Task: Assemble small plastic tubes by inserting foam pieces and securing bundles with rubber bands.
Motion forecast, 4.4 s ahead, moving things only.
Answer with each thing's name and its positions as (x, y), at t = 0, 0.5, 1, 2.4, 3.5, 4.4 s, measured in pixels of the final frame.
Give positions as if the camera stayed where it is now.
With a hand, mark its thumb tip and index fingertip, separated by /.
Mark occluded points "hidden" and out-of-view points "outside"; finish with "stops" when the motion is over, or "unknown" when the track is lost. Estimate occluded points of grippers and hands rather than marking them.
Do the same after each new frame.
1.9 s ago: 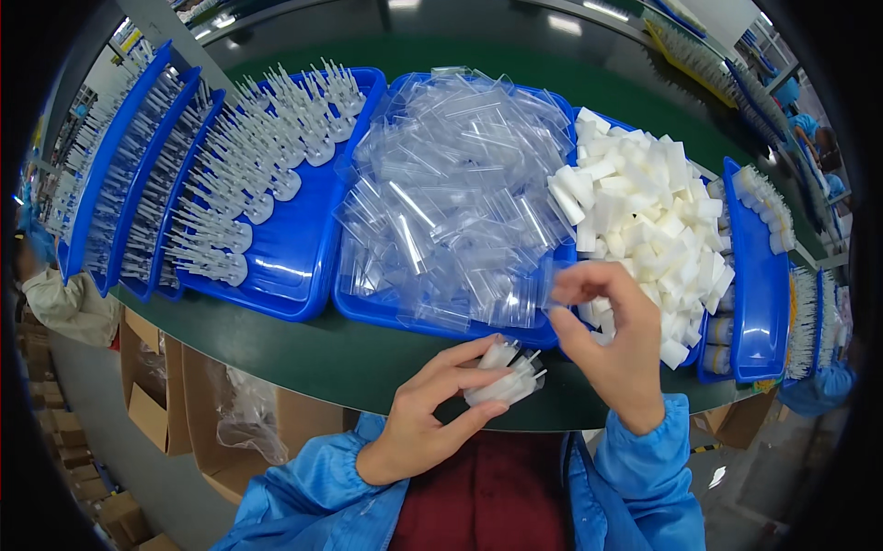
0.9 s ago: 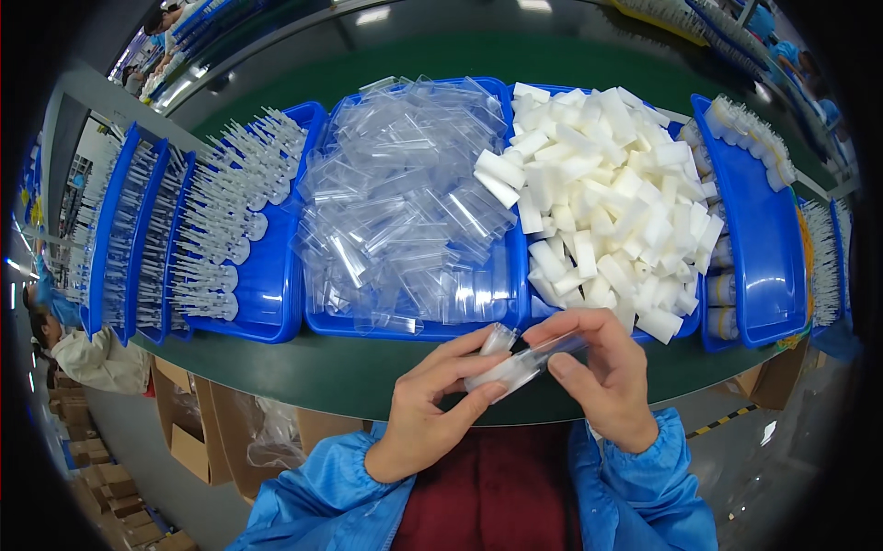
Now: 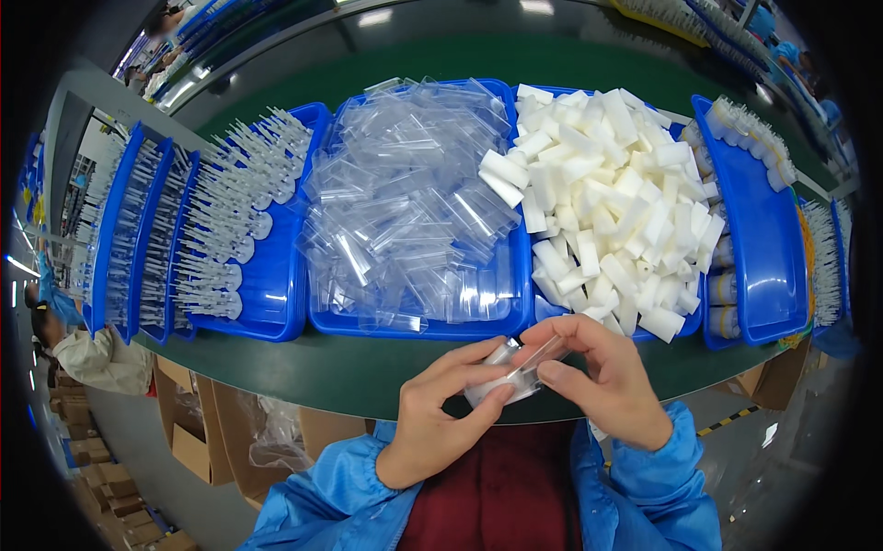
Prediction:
white foam and tube bundle: (499, 377) (505, 346) (528, 356) (476, 385) (473, 384) (509, 399)
clear plastic tube: (535, 361) (523, 337) hidden hidden hidden hidden
bunch of yellow rubber bands: hidden hidden hidden hidden (795, 299) (621, 275)
left hand: (505, 393)/(507, 362) (490, 388)/(488, 333) (502, 398)/(485, 313) (521, 412)/(502, 394) (507, 402)/(497, 394) (530, 388)/(518, 372)
right hand: (542, 371)/(530, 335) (519, 375)/(531, 289) (505, 390)/(549, 316) (722, 350)/(738, 337) (797, 303)/(799, 297) (661, 268)/(657, 246)

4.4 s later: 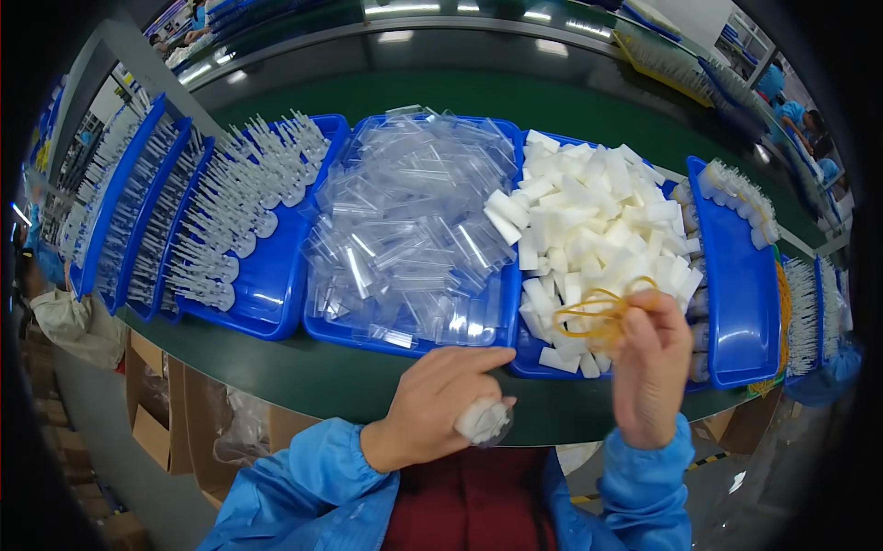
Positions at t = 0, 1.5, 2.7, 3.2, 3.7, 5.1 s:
white foam and tube bundle: (484, 420) (466, 380) (497, 422) (507, 428) (514, 421) (519, 416)
bunch of yellow rubber bands: (600, 314) (506, 322) stops
yellow rubber band: hidden (550, 413) (551, 403) (485, 428) (514, 422) (520, 411)
left hand: (505, 412)/(496, 395) (517, 395)/(499, 376) (537, 443)/(525, 364) (524, 449)/(524, 324) (504, 467)/(508, 374) (494, 458)/(511, 365)
right hand: (637, 310)/(635, 291) (560, 433)/(560, 413) (554, 448)/(592, 307) (496, 457)/(503, 404) (523, 467)/(542, 377) (527, 451)/(538, 364)

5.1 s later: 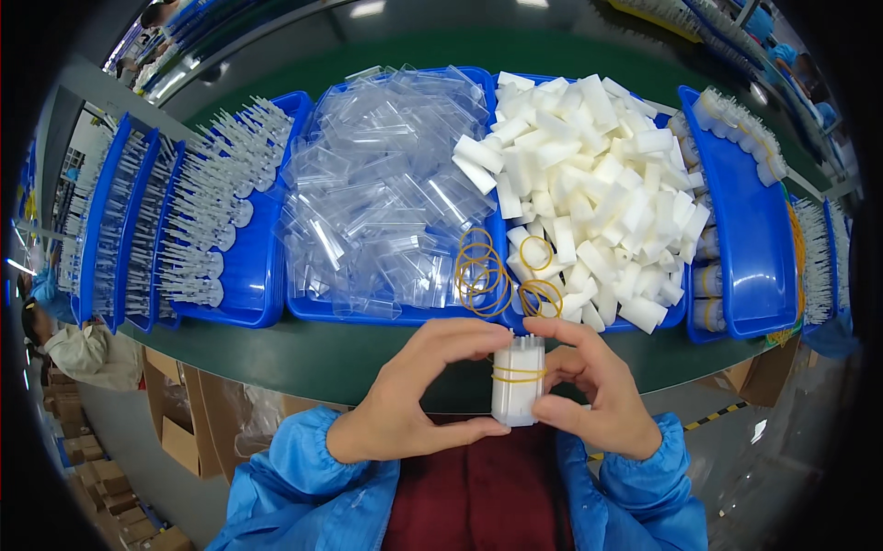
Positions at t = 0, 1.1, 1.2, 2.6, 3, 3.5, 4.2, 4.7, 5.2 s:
white foam and tube bundle: (517, 382) (543, 378) (567, 370) hidden hidden hidden hidden hidden hidden
yellow rubber band: (517, 376) (535, 380) (560, 371) hidden hidden hidden hidden hidden hidden
white pronged plastic holder: hidden hidden hidden hidden (234, 211) (238, 222) (493, 393) (493, 387) (475, 367)
white foam piece: hidden hidden hidden hidden hidden hidden (553, 310) (542, 318) (496, 387)
left hand: (495, 429)/(501, 326) (508, 419)/(510, 337) (517, 421)/(516, 332) (274, 301)/(273, 283) (251, 244)/(246, 232) (248, 242)/(243, 231) (478, 423)/(490, 409) (471, 419)/(489, 407) (461, 395)/(471, 385)
right hand: (528, 421)/(534, 322) (573, 393)/(573, 333) (588, 391)/(591, 329) (609, 300)/(579, 275) (611, 264)/(604, 237) (594, 374)/(585, 359) (564, 301)/(557, 278) (560, 311)/(553, 287) (519, 387)/(503, 358)

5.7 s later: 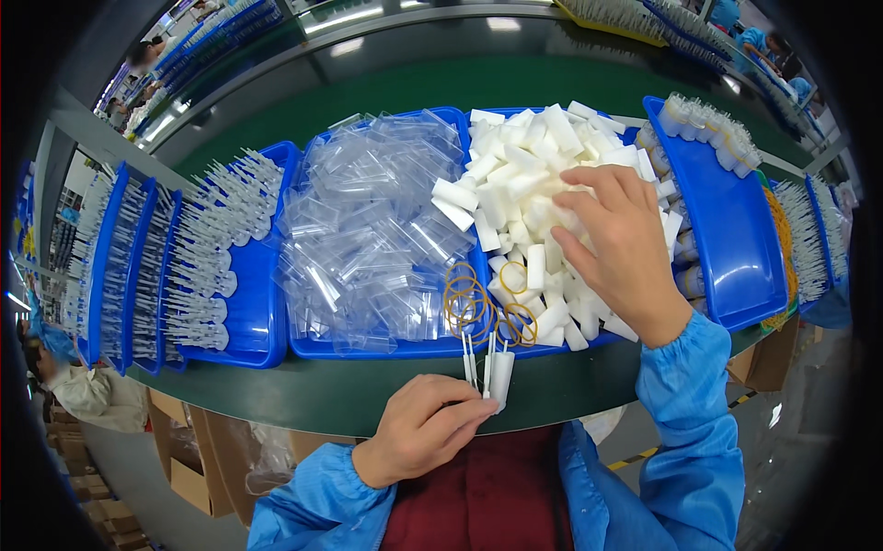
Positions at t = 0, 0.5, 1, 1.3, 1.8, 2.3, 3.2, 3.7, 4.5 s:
white pronged plastic holder: (480, 380) (475, 374) (477, 381) (489, 402) (486, 400) (480, 394) (480, 377) (482, 377) (490, 381)
white foam piece: (501, 379) (494, 371) (498, 378) (513, 400) (510, 404) (500, 397) hidden hidden hidden
white foam piece: hidden (552, 281) (541, 348) (535, 328) (515, 364) (514, 359) (493, 387) (497, 374) (506, 378)
left hand: (479, 413)/(492, 402) (476, 409)/(485, 393) (469, 420)/(489, 405) (474, 448)/(504, 432) (471, 443)/(501, 430) (469, 443)/(496, 420) (473, 414)/(481, 394) (472, 406)/(468, 388) (489, 415)/(492, 397)
right hand: (573, 232)/(568, 202) (555, 306)/(543, 268) (528, 365)/(528, 312) (539, 333)/(529, 285) (529, 354)/(512, 325) (533, 348)/(514, 323) (513, 380)/(488, 364) (488, 418)/(488, 329) (557, 299)/(558, 265)

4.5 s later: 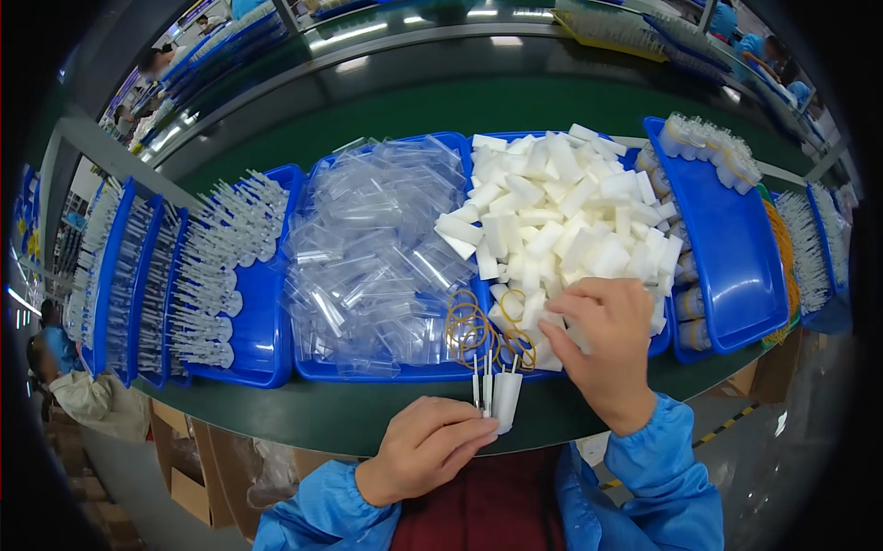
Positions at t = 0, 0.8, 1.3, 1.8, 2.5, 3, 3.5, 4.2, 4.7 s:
white pronged plastic holder: (490, 404) (501, 420) (485, 411) (509, 412) (497, 416) (505, 426) (505, 430) (507, 427) (497, 428)
white foam piece: (506, 401) (524, 419) hidden hidden hidden hidden hidden hidden hidden
white foam piece: (568, 328) (541, 344) (495, 396) (525, 411) (513, 413) (526, 424) (527, 433) hidden hidden
white foam piece: hidden hidden hidden hidden (546, 341) (558, 347) (528, 383) (516, 422) (511, 426)
left hand: (489, 436)/(492, 419) (487, 464)/(512, 443) (474, 446)/(488, 431) (495, 448)/(488, 418) (483, 442)/(493, 430) (481, 469)/(511, 449) (478, 477)/(512, 457) (493, 464)/(495, 433) (478, 459)/(493, 452)
right hand: (557, 324)/(557, 291) (553, 344)/(544, 315) (517, 397)/(501, 382) (529, 408)/(525, 379) (569, 354)/(553, 331) (556, 353)/(560, 320) (541, 380)/(542, 356) (529, 424)/(519, 405) (571, 381)/(556, 353)

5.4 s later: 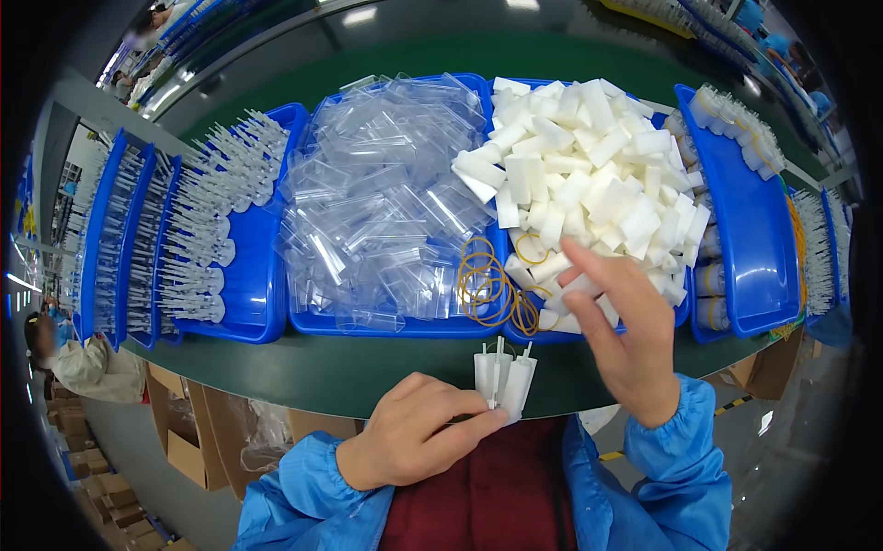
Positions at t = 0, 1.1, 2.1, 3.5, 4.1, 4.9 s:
white pronged plastic holder: (499, 391) (502, 383) (436, 382) (465, 384) (479, 379) (496, 387)
white foam piece: (574, 293) (518, 380) hidden hidden hidden hidden
clear plastic tube: hidden hidden hidden (508, 378) (528, 370) (519, 395)
left hand: (474, 431)/(500, 412) (474, 408)/(481, 383) (430, 401)/(437, 370) (462, 401)/(468, 375) (487, 397)/(489, 364) (472, 415)/(455, 389)
right hand: (574, 301)/(565, 248) (528, 393)/(505, 359) (421, 295)/(392, 255) (498, 385)/(532, 343) (518, 374)/(544, 334) (516, 398)/(550, 348)

